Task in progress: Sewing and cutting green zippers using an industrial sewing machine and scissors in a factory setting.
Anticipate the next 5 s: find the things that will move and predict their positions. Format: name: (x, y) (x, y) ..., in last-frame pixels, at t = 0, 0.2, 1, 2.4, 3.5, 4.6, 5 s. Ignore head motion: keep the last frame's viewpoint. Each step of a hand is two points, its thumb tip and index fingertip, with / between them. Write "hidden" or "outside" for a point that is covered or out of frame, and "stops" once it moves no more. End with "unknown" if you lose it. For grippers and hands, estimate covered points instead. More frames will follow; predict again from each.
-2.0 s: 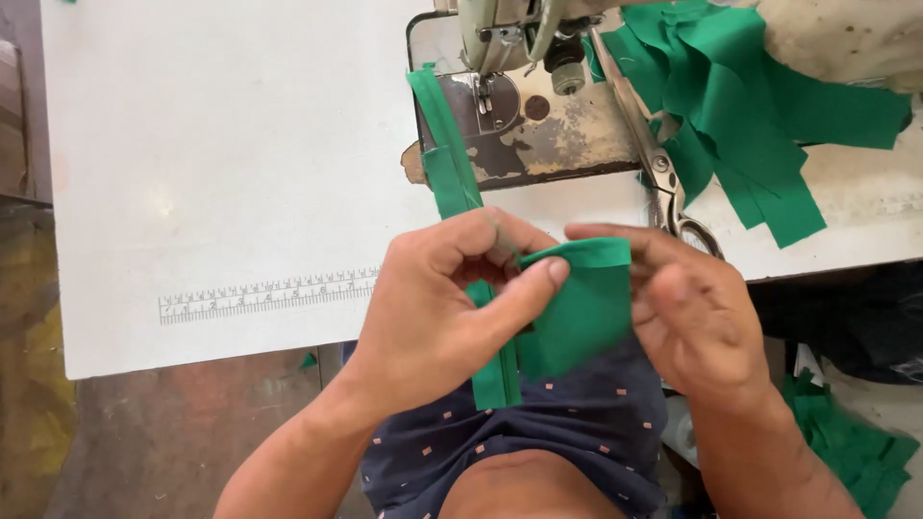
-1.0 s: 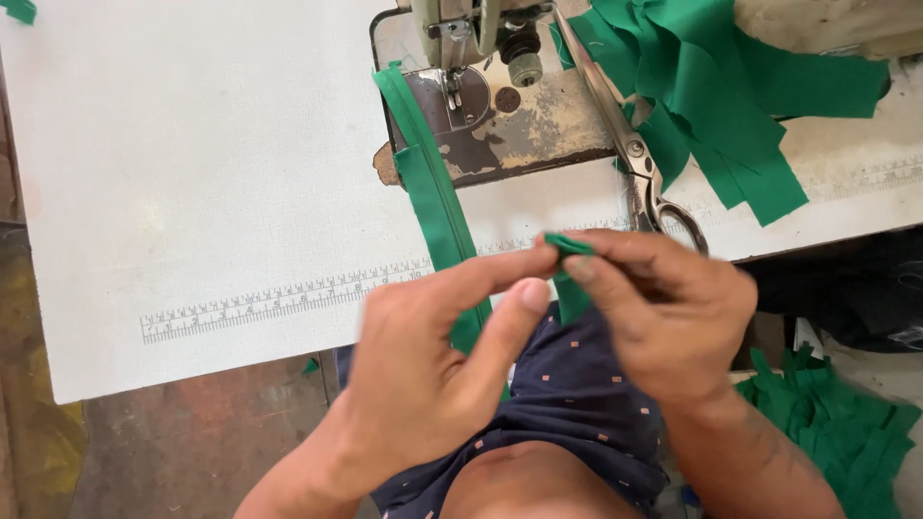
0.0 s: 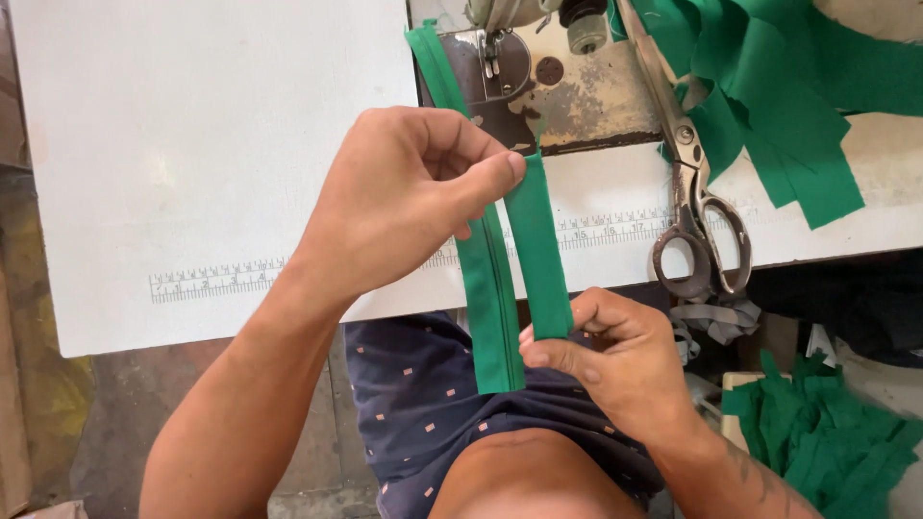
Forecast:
green zipper with fabric edging: (477, 231) (477, 231) (474, 209) (463, 193) (488, 164) (487, 185) (488, 182)
green fabric strip: (541, 267) (532, 275) (518, 266) (496, 242) (524, 194) (517, 172) (522, 180)
left hand: (517, 158)/(501, 196) (503, 164)/(491, 201) (483, 134)/(466, 144) (491, 121)/(479, 107) (510, 174)/(479, 82) (508, 162)/(481, 129) (503, 163)/(479, 130)
right hand: (526, 353)/(559, 346) (525, 362)/(538, 360) (539, 352)/(539, 350) (489, 350)/(499, 357) (514, 185)/(497, 117) (520, 193)/(502, 100) (536, 136)/(516, 92)

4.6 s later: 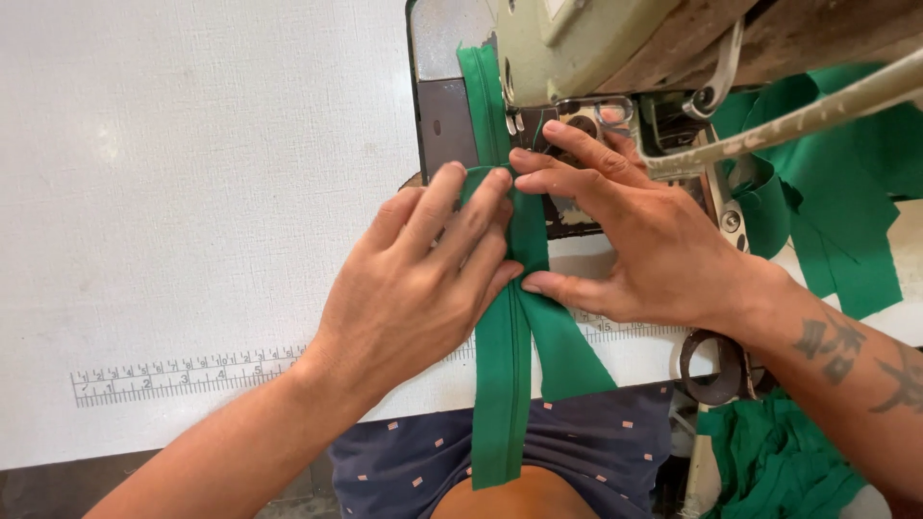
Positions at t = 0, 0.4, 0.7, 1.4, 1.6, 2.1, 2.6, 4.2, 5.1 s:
green zipper with fabric edging: (499, 285) (502, 286) (501, 264) (504, 267) (503, 268) (507, 257) (509, 230) hidden hidden
green fabric strip: (535, 271) (539, 277) (540, 277) (544, 286) (543, 287) (547, 275) (557, 269) hidden hidden
left hand: (525, 260)/(493, 217) (519, 260)/(491, 220) (519, 272)/(499, 202) (521, 276)/(503, 208) (521, 277)/(509, 212) (521, 257)/(508, 201) (524, 226)/(509, 175) unknown
right hand: (533, 284)/(522, 186) (554, 214)/(536, 169) (530, 240)/(520, 166) (524, 256)/(519, 172) (523, 256)/(517, 170) (523, 242)/(522, 150) (531, 227)/(513, 151) unknown

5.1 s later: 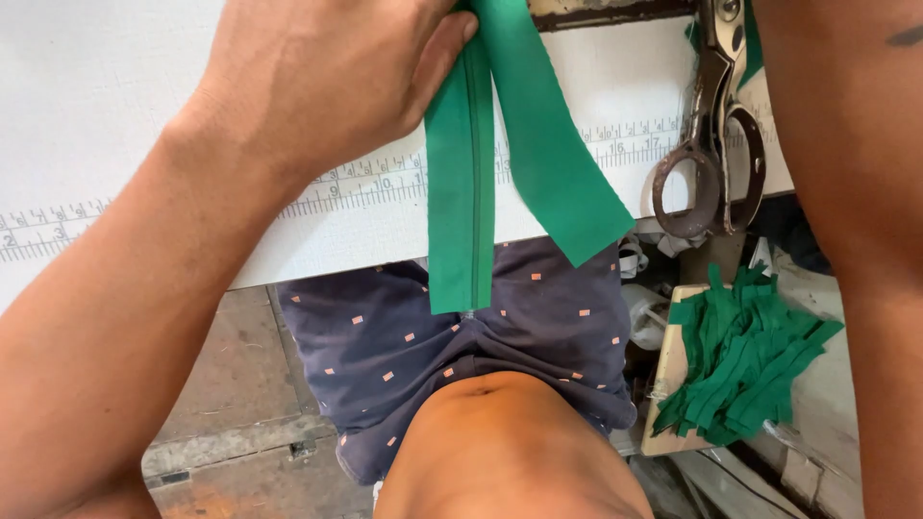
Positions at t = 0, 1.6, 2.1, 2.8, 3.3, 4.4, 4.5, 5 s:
green zipper with fabric edging: hidden (460, 84) (462, 27) (449, 23) (440, 39) (444, 40) (439, 44) outside
green fabric strip: hidden (511, 91) (520, 47) (504, 74) (497, 88) (498, 100) (496, 104) (482, 22)

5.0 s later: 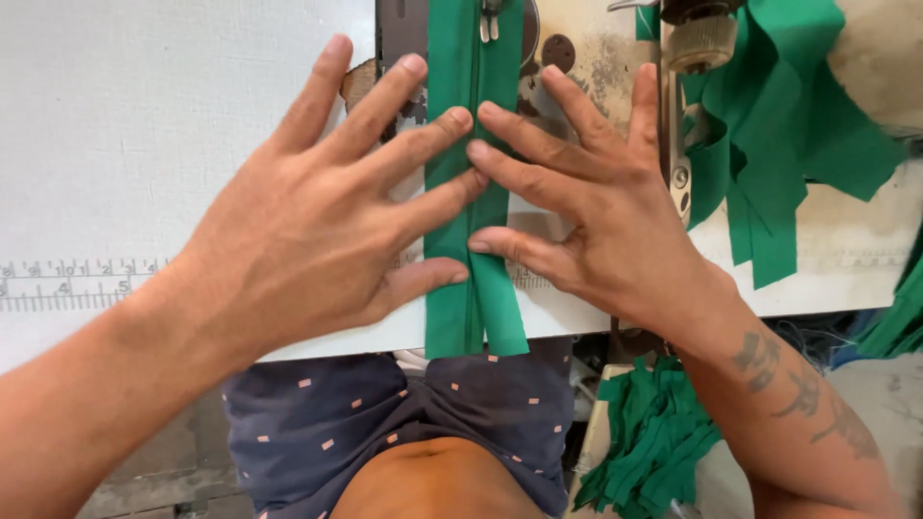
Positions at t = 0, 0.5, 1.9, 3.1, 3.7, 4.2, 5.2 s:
green zipper with fabric edging: (453, 87) (451, 38) (464, 89) (462, 92) (457, 77) (452, 11) (469, 37)
green fabric strip: (498, 137) (493, 83) (517, 119) (506, 114) (500, 102) (497, 39) (505, 36)
left hand: (470, 281)/(484, 171) (466, 220)/(474, 125) (475, 216)/(503, 158) (463, 259)/(497, 196) (444, 277)/(470, 243) (442, 185)/(457, 153) outside
right hand: (477, 241)/(471, 149) (488, 197)/(478, 100) (509, 303)/(514, 305) (477, 332)/(486, 302) (473, 363)/(477, 311) (470, 272)/(476, 211) (507, 220)/(521, 117)

